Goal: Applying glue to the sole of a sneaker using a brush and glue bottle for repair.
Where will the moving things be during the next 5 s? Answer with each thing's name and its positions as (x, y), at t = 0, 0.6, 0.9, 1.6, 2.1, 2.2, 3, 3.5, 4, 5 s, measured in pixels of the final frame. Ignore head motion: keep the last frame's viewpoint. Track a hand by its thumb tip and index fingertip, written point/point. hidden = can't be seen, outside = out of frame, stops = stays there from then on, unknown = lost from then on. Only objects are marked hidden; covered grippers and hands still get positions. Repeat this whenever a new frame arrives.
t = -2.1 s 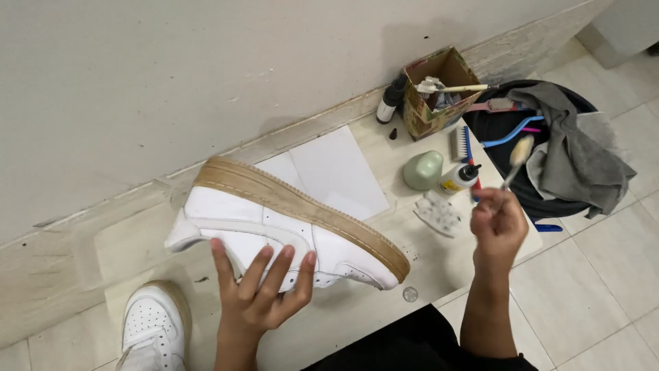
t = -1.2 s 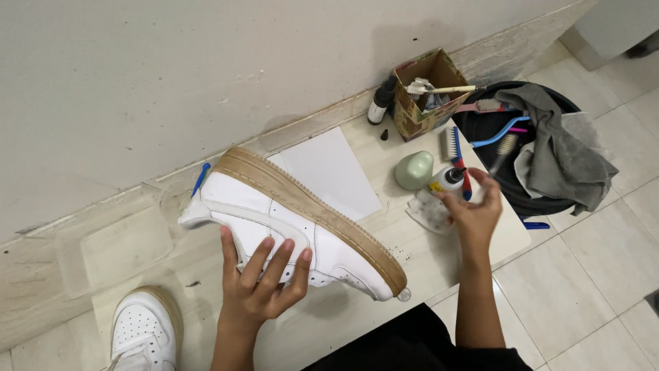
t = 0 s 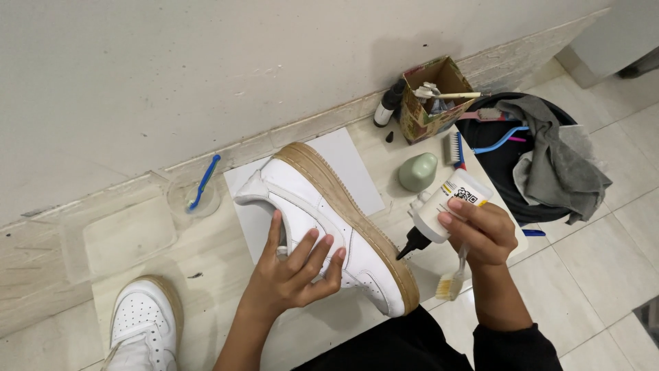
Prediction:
white sneaker with tan sole: (327, 229) (326, 230) (327, 230) (326, 229) (328, 232) (328, 233) (327, 229) (322, 226) (313, 228) (313, 227)
clear toothbrush with yellowish bristles: (460, 265) (450, 259) (448, 260) (446, 256) (438, 244) (437, 243) (506, 169) (515, 189) (433, 272) (423, 259)
white glue bottle with black nozzle: (447, 209) (440, 207) (437, 206) (435, 204) (428, 196) (427, 195) (470, 182) (451, 180) stops
left hand: (340, 247)/(339, 254) (339, 248)/(338, 255) (339, 249)/(338, 256) (338, 249)/(337, 256) (340, 255)/(339, 260) (341, 255)/(339, 260) (340, 253)/(338, 257) (333, 251)/(332, 255) (322, 256)/(324, 262) (324, 258)/(324, 263)
right hand: (450, 213)/(446, 217) (441, 218)/(438, 213) (436, 219)/(438, 212) (439, 212)/(440, 209) (431, 202)/(433, 199) (427, 202)/(432, 197) (454, 188)/(475, 176) (479, 204)/(517, 181) (445, 273)/(450, 270) (437, 258)/(446, 261)

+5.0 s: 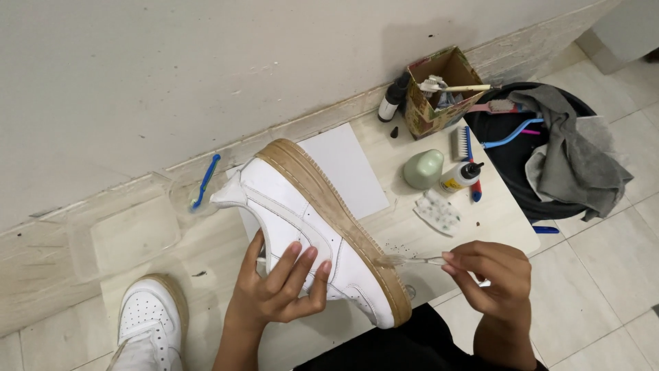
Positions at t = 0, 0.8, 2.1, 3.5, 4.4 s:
white sneaker with tan sole: (314, 229) (308, 229) (295, 226) (293, 227) (285, 225)
clear toothbrush with yellowish bristles: (428, 261) (418, 254) (415, 256) (404, 253) (425, 261)
left hand: (326, 259)/(325, 266) (323, 269)/(321, 273) (317, 277)/(332, 259) (314, 267)/(330, 252) (309, 249)/(317, 244)
right hand: (443, 260)/(453, 263) (435, 254)/(438, 255) (431, 258)/(441, 265) (420, 255)/(429, 260) (443, 264)/(447, 267)

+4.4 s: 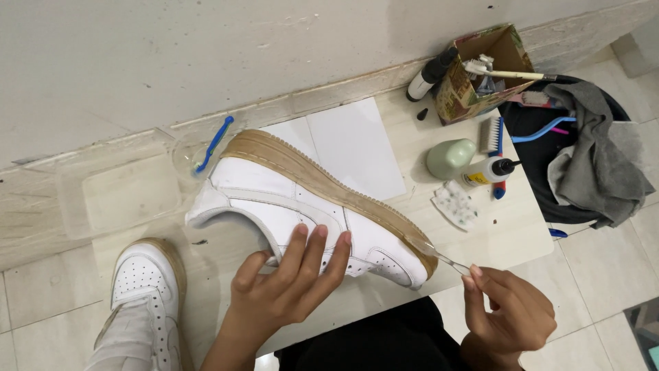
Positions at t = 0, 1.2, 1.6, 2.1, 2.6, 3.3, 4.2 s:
white sneaker with tan sole: (311, 211) (318, 220) (317, 221) (323, 226) (335, 229) stops
clear toothbrush with yellowish bristles: (451, 263) (450, 271) (448, 271) (438, 265) (426, 256) (436, 267) (429, 262)
left hand: (334, 240)/(346, 237) (335, 269)/(360, 259) (336, 277)/(360, 259) (334, 292)/(366, 266) (355, 306)/(377, 275) (352, 309)/(375, 277) (357, 311)/(377, 280)
right hand: (472, 268)/(476, 272) (471, 277)/(477, 278) (467, 274)/(473, 279) (457, 268)/(462, 275) (446, 259)/(456, 275) (456, 270)/(463, 281) (446, 264)/(455, 277)

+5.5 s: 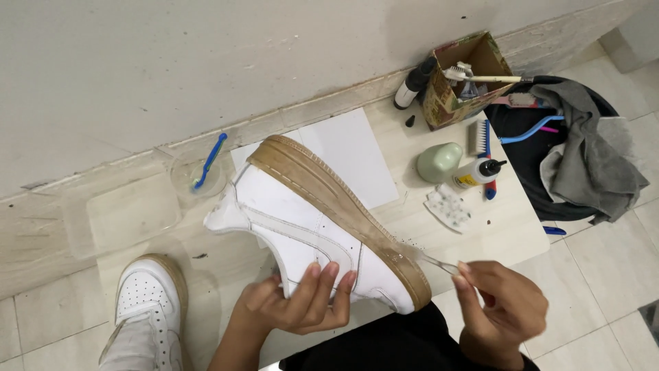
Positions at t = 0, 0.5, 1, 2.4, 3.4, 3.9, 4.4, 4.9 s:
white sneaker with tan sole: (319, 225) (315, 230) (320, 228) (323, 237) (313, 228) (326, 234) (328, 237) (323, 233)
clear toothbrush with yellowish bristles: (439, 264) (447, 300) (427, 267) (439, 265) (441, 279) (435, 278) (452, 276) (449, 314)
left hand: (349, 283)/(347, 278) (333, 288)/(330, 284) (344, 291)/(338, 288) (343, 306)/(343, 296) (342, 290)/(340, 285) (347, 293)/(343, 290) (337, 288)/(339, 290) (325, 271)/(325, 277)
right hand: (457, 268)/(464, 273) (466, 299)/(475, 302) (446, 268)/(460, 275) (459, 267)/(469, 279) (461, 286)/(471, 290) (454, 279)/(466, 287) (468, 274)/(479, 279) (466, 310)/(477, 303)

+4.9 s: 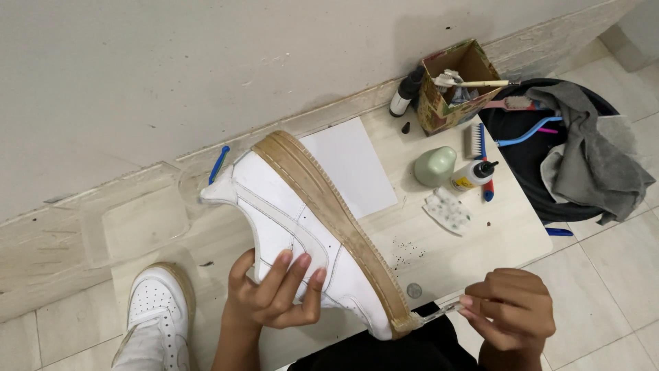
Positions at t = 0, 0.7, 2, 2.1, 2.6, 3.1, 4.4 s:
white sneaker with tan sole: (315, 235) (320, 238) (328, 247) (328, 246) (328, 246) (333, 250) (323, 245)
clear toothbrush with yellowish bristles: (441, 312) (427, 277) (425, 262) (420, 250) (409, 233) (405, 235) (431, 318)
left hand: (318, 271)/(317, 277) (324, 283)/(327, 285) (327, 297)/(327, 298) (328, 300)/(328, 301) (322, 281)/(322, 289) (323, 277)/(325, 289) (314, 267)/(315, 277)
right hand: (457, 307)/(468, 301) (442, 268)/(456, 269) (440, 256)/(452, 254) (434, 246)/(449, 249) (426, 229)/(439, 235) (422, 231)/(435, 236) (445, 304)/(462, 300)

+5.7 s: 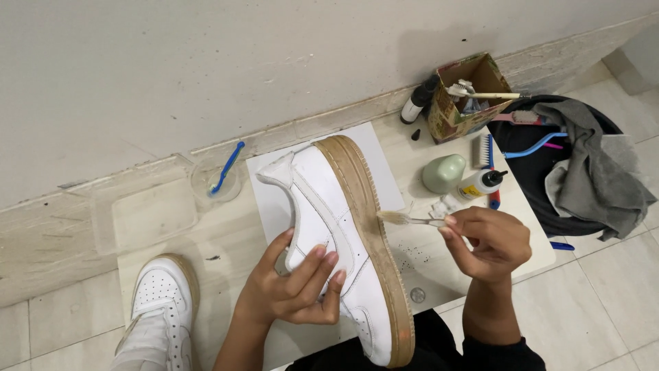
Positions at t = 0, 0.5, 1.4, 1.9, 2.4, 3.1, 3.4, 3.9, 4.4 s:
clear toothbrush with yellowish bristles: (424, 222) (418, 245) (416, 230) (411, 237) (408, 225) (409, 226) (407, 238) (417, 248) (418, 246)
right hand: (442, 222)/(454, 228) (433, 241)/(445, 246) (429, 230)/(440, 240) (426, 236)/(438, 240) (423, 225)/(435, 230) (426, 225)/(437, 230) (423, 235)/(435, 239) (432, 245)/(447, 251) (432, 242)/(445, 246)

